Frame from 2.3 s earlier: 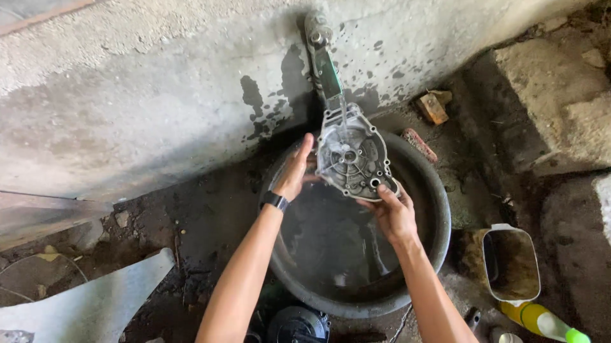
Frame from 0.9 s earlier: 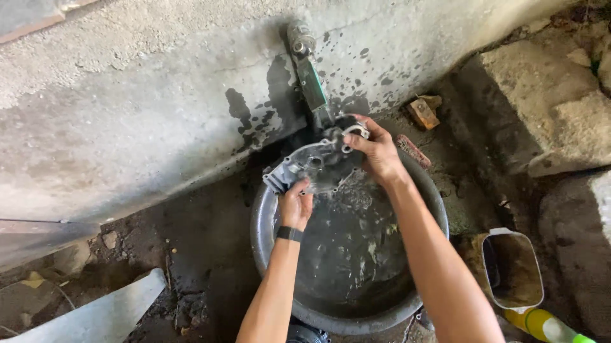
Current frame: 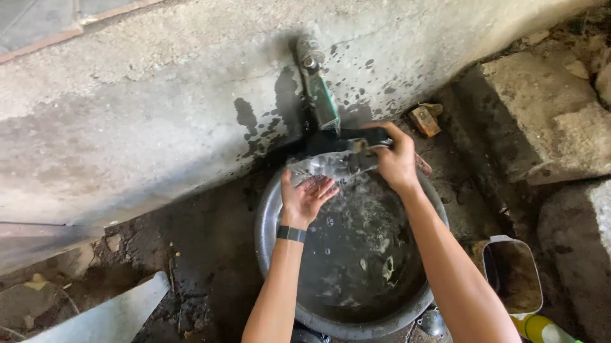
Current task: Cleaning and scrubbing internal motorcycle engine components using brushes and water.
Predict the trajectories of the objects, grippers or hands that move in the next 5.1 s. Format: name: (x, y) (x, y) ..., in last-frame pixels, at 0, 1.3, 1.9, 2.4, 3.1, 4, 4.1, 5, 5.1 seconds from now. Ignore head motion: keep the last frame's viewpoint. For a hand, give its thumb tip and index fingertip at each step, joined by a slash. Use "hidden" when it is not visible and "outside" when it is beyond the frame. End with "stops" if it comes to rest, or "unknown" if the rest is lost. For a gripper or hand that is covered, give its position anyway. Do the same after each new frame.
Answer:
small black and silver engine cover: (336, 155) (350, 175) (364, 152) (330, 167) (347, 173) (321, 196) (321, 197) (277, 167) (278, 166)
left hand: (287, 171)/(319, 177) (304, 167)/(311, 155) (346, 126)/(345, 132) (288, 166)/(301, 161) (321, 176)/(330, 175) (300, 206)/(299, 197) (297, 202)/(300, 190) (284, 186)/(256, 149) (279, 181)/(243, 149)
right hand: (372, 147)/(364, 130) (414, 161)/(385, 152) (398, 163)/(386, 162) (364, 148)/(365, 137) (347, 233)/(330, 217) (342, 222)/(337, 221) (346, 221)/(340, 223) (332, 181)/(320, 183) (335, 181)/(323, 185)

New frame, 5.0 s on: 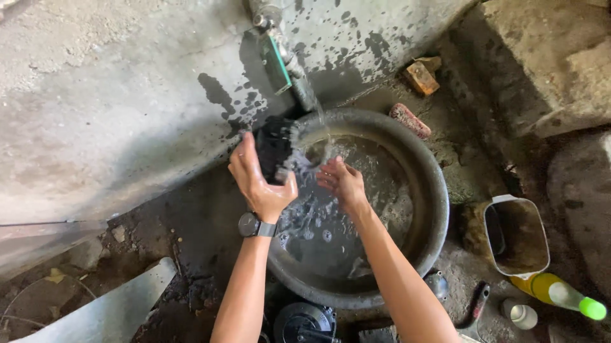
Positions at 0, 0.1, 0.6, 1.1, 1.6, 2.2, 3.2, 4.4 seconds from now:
small black and silver engine cover: (275, 150) (277, 148) (284, 163) (315, 140) (365, 152) (321, 131) (289, 173) (283, 153)
green tap lever: (275, 63) (275, 63) (275, 63) (275, 63) (202, 50) hidden hidden hidden
left hand: (286, 168)/(249, 133) (280, 163)/(237, 134) (264, 181)/(262, 177) (308, 149)/(310, 147) (309, 167)/(315, 165) (314, 156)/(301, 104) (260, 201)/(283, 152) (280, 188)/(237, 145)
right hand: (339, 157)/(328, 162) (343, 157)/(331, 163) (384, 149)/(367, 149) (303, 100)/(306, 106) (182, 51)/(182, 76) (381, 147)/(371, 148) (335, 173)/(330, 174) (334, 172)/(329, 173)

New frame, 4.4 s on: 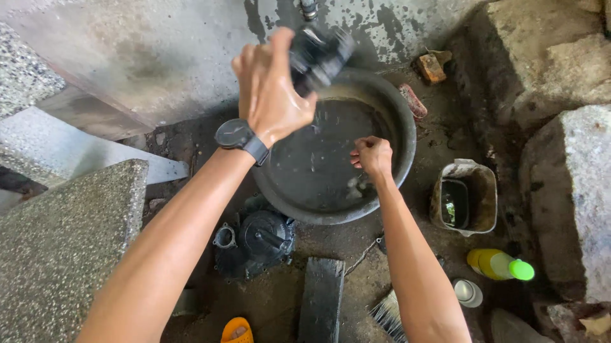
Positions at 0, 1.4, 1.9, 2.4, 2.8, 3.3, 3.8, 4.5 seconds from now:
small black and silver engine cover: (317, 57) (303, 83) (283, 89) (293, 154) (323, 164) (347, 145) (342, 106) (330, 113)
left hand: (309, 91)/(291, 34) (297, 110)/(278, 57) (291, 98)/(261, 68) (271, 154)/(280, 147) (302, 167)/(309, 166) (329, 144)/(316, 141) (291, 89)/(329, 92) (300, 96)/(325, 89)
right hand: (359, 140)/(355, 142) (363, 140)/(361, 142) (370, 142)/(367, 142) (387, 149)/(381, 153) (372, 164)/(366, 155) (390, 140)/(383, 139) (356, 136)/(358, 87) (351, 155)/(331, 100)

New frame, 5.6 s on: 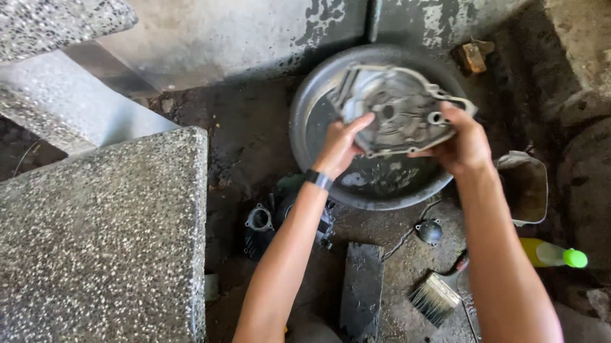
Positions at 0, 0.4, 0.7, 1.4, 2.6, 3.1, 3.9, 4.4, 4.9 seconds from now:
small black and silver engine cover: (396, 111) (267, 119) (204, 129) (238, 127) (275, 143) stops
large black and silver engine cover: (282, 219) (282, 219) (282, 219) (282, 219) (282, 219) (309, 223) (326, 295) outside outside
left hand: (367, 120)/(373, 116) (266, 146)/(269, 147) (219, 149)/(220, 143) (246, 148)/(246, 149) (233, 205)/(222, 194) (251, 225)/(244, 223) (267, 276)/(253, 260) (370, 324)/(360, 278) outside/(390, 298)
right hand: (445, 105)/(422, 106) (341, 97)/(341, 95) (362, 98)/(359, 97) (363, 105)/(359, 106) (260, 174)/(260, 174) (334, 221)/(348, 223) (348, 276)/(353, 256) (419, 325)/(402, 300) (409, 325)/(386, 298)

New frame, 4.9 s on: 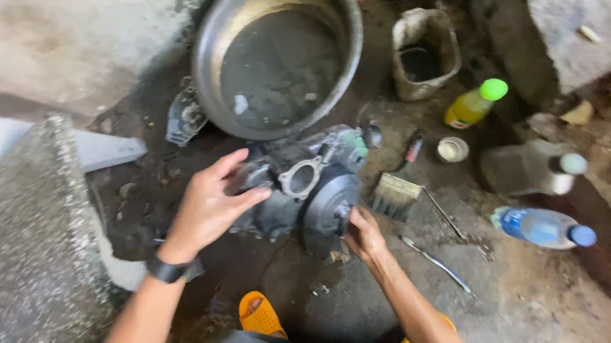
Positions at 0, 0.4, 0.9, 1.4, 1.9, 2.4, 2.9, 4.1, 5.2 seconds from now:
large black and silver engine cover: (301, 186) (340, 182) (314, 200) (320, 190) (316, 195) (316, 190) (319, 189) (324, 190) (333, 194)
left hand: (264, 195)/(250, 155) (267, 203)/(263, 182) (276, 245)/(283, 235) (289, 262)/(280, 232) (274, 212)/(276, 202) (275, 210)/(280, 203) (278, 205)/(284, 201) (297, 209)/(293, 208) (293, 194)/(293, 186)
right hand: (354, 209)/(340, 202) (358, 187)/(328, 185) (366, 207)/(358, 209) (381, 207)/(372, 201) (376, 209)/(368, 202) (377, 203)/(370, 194) (381, 198)/(372, 193) (379, 193)/(378, 193) (390, 195)/(382, 196)

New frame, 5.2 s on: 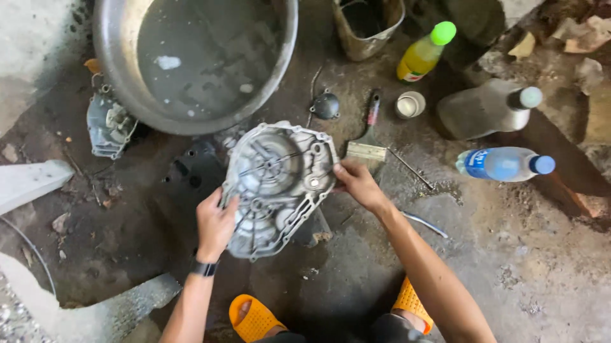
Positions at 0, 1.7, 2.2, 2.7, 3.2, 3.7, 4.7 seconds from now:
large black and silver engine cover: (277, 187) hidden hidden (299, 178) (303, 171) stops
dirty jar with grey lid: hidden outside outside outside (325, 144) (330, 148) (329, 143)
right hand: (336, 166)/(329, 169) outside outside outside (339, 164)/(319, 125) (344, 166)/(324, 125) (338, 164)/(323, 121)

